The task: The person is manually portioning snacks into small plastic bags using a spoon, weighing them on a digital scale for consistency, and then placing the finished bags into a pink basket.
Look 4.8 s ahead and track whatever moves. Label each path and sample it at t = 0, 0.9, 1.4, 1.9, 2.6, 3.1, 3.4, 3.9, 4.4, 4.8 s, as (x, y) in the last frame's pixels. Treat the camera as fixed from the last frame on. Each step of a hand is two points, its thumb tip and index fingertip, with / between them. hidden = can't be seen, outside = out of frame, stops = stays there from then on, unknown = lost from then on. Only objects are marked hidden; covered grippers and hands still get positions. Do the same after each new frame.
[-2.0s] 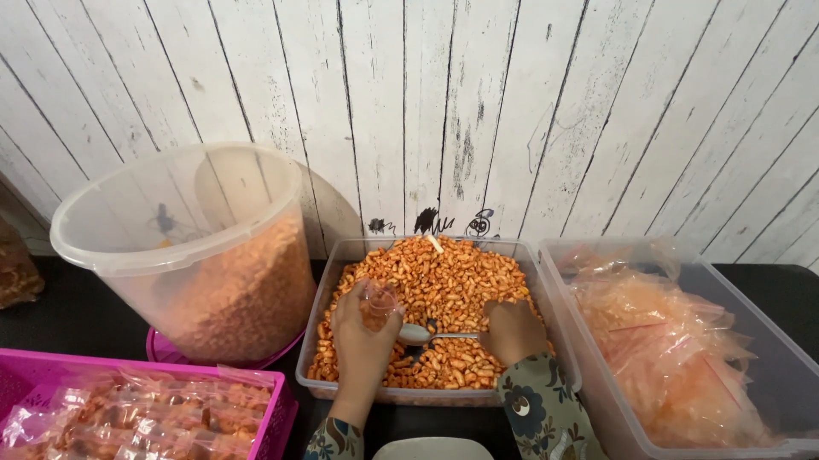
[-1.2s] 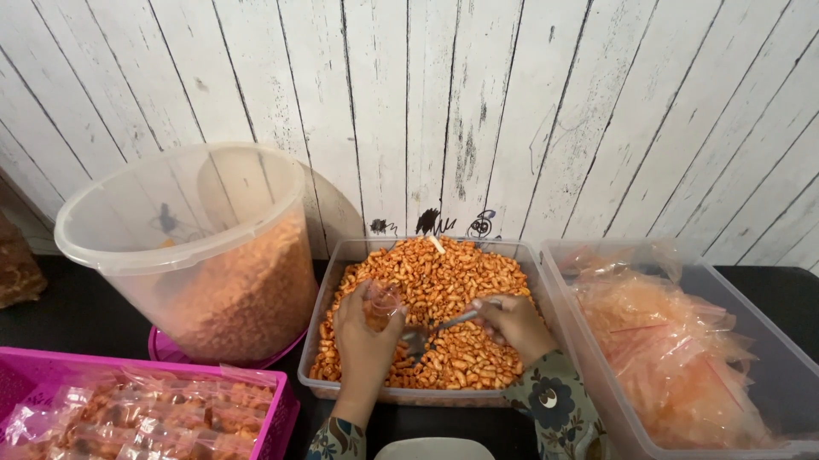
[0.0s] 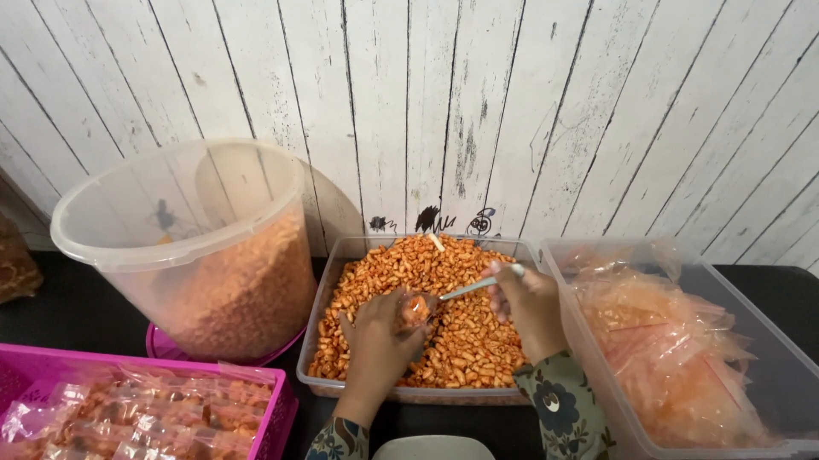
metal spoon: (463, 290) (466, 329) (483, 297) (451, 289) (454, 334) (479, 305) (474, 286) (471, 277) (459, 327) (451, 340)
small clear plastic snack bag: (412, 310) (392, 309) (398, 313) (402, 317) (380, 308) (384, 308) (400, 313) (395, 308) (394, 306) (428, 336)
left hand: (427, 329)/(410, 293) (408, 316)/(380, 288) (416, 317)/(389, 292) (414, 326)/(394, 292) (397, 309)/(370, 283) (399, 310)/(373, 284) (412, 323)/(397, 292) (415, 320)/(386, 288) (422, 316)/(390, 282) (452, 335)/(428, 322)
right hand: (498, 268)/(484, 281) (495, 291)/(486, 308) (531, 267)/(512, 281) (491, 269)/(479, 276) (481, 300)/(472, 313) (523, 274)/(508, 289) (523, 259)/(504, 275) (525, 262)/(510, 268) (506, 305)/(522, 300) (426, 385)/(420, 339)

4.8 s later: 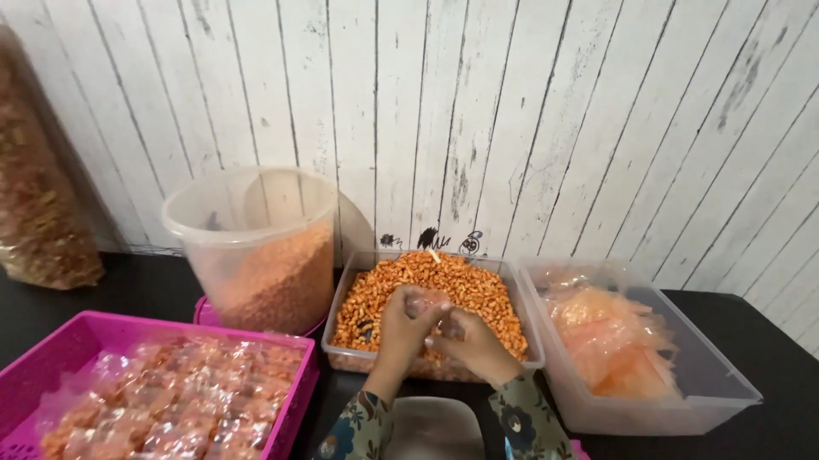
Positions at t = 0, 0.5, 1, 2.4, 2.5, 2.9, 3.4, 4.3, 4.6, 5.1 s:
small clear plastic snack bag: (429, 310) (433, 384) (436, 429) (436, 426) (434, 425) (443, 391) (421, 372) (24, 427) (55, 442) (67, 437)
left hand: (447, 305)/(429, 298) (439, 407)/(423, 376) (418, 423)/(416, 417) (401, 401)/(401, 393) (404, 403)/(406, 388) (437, 386)/(438, 385) (408, 328)/(415, 331) outside/(6, 386) (19, 421)/(40, 408) (34, 407)/(43, 392)
right hand: (426, 339)/(422, 310) (433, 400)/(436, 365) (452, 404)/(447, 401) (453, 393)/(451, 394) (449, 400)/(450, 397) (451, 381)/(448, 378) (444, 349)/(440, 340) (49, 406)/(45, 405) (79, 426)/(92, 429) (97, 413)/(107, 408)

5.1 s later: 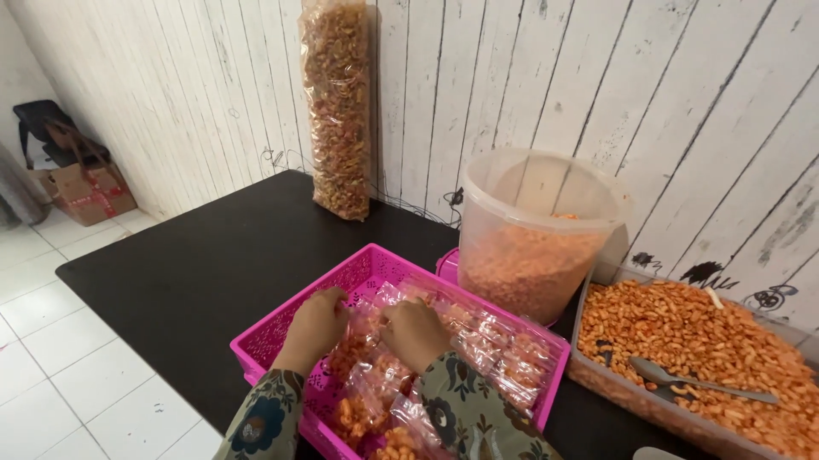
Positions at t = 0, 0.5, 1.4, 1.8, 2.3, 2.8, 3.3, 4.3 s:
small clear plastic snack bag: hidden hidden hidden hidden hidden outside outside (722, 345)
left hand: (345, 311)/(348, 301) (439, 300)/(443, 288) outside outside outside outside outside (693, 330)/(665, 304)
right hand: (383, 335)/(385, 333) (485, 313)/(483, 313) outside outside outside outside outside (755, 360)/(739, 360)

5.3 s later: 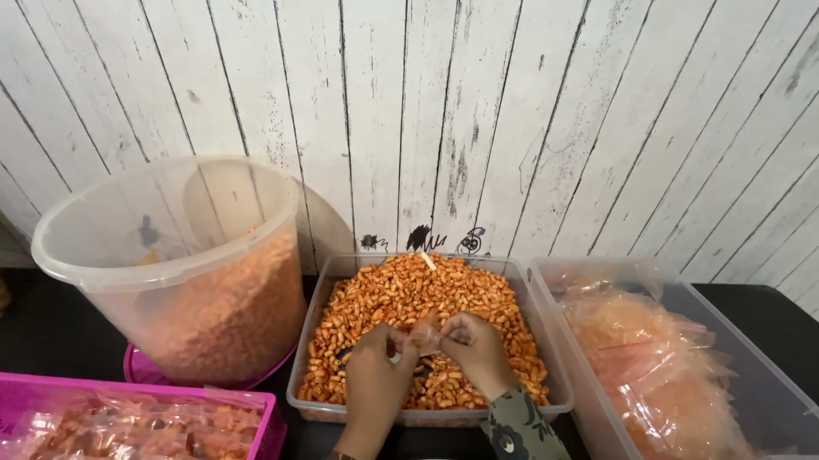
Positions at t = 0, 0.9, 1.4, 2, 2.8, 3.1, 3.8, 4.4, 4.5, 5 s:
metal spoon: hidden hidden (436, 350) (430, 348) (462, 333) (474, 306) (457, 302) (469, 342) (471, 348) (476, 315)
small clear plastic snack bag: (425, 337) (428, 345) (390, 327) (376, 322) (364, 323) (382, 326) stops
left hand: (409, 343)/(403, 354) (449, 370)/(436, 319) (415, 332)/(392, 309) (403, 323)/(378, 304) (387, 323)/(359, 302) (401, 335)/(379, 307) (409, 339)/(380, 309) (409, 339)/(375, 310) (409, 338)/(376, 308) (411, 344)/(381, 313)
right hand: (437, 338)/(443, 342) (439, 335)/(437, 334) (467, 345)/(458, 337) (455, 343)/(457, 352) (501, 311)/(494, 309) (519, 289)/(518, 286) (517, 299)/(513, 288) (511, 314)/(510, 316) (507, 319)/(504, 324) (530, 297)/(526, 302)

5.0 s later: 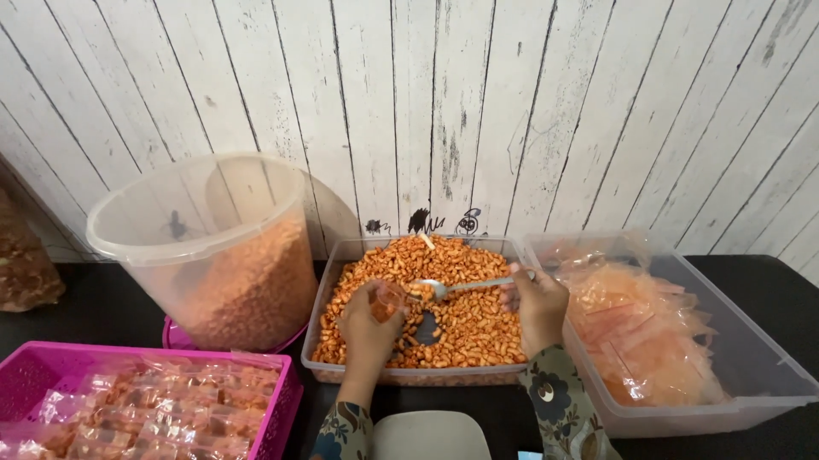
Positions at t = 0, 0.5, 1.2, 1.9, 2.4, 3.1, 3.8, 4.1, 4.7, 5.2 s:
metal spoon: (468, 286) (462, 272) (447, 326) (443, 266) (453, 291) (445, 307) (438, 322) stops
small clear plastic snack bag: (386, 302) (389, 300) (378, 297) (385, 298) (379, 294) (387, 313) outside outside stops
left hand: (408, 313)/(380, 287) (414, 314)/(386, 285) (401, 303)/(368, 279) (408, 310)/(375, 282) (404, 298)/(372, 280) (421, 317)/(382, 281) (421, 437)/(420, 420) (411, 438)/(413, 425) (366, 440)/(363, 428) (351, 444)/(350, 443)
right hand: (515, 266)/(514, 272) (509, 262)/(508, 260) (479, 294)/(481, 302) (484, 240)/(487, 241) (495, 279)/(490, 281) (447, 331)/(452, 307) (445, 433)/(440, 413) (440, 438)/(436, 424) (461, 429)/(475, 407) (463, 435)/(477, 423)

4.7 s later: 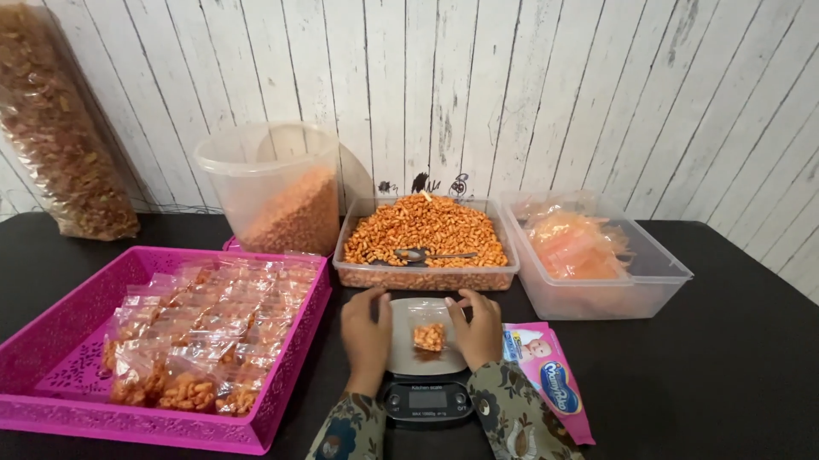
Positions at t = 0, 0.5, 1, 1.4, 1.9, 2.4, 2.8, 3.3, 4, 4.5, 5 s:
small clear plastic snack bag: (429, 333) (429, 333) (429, 333) (429, 329) (436, 270) (387, 254) (265, 265) (120, 290) (117, 340) hidden hidden
left hand: (384, 297)/(382, 292) (373, 304)/(372, 305) (385, 308)/(381, 299) (425, 299)/(413, 280) (436, 247)/(435, 252) (384, 231)/(385, 226) (251, 240)/(255, 233) (99, 271)/(113, 259) (90, 338)/(94, 331) (202, 261)/(200, 255) (435, 212)/(435, 208)
right hand: (448, 302)/(459, 293) (450, 303)/(460, 301) (453, 308)/(455, 306) (441, 302)/(441, 286) (442, 250)/(443, 254) (410, 237)/(407, 236) (293, 245)/(293, 241) (158, 287)/(157, 279) (119, 335)/(127, 329) (219, 254)/(219, 252) (469, 211)/(468, 205)

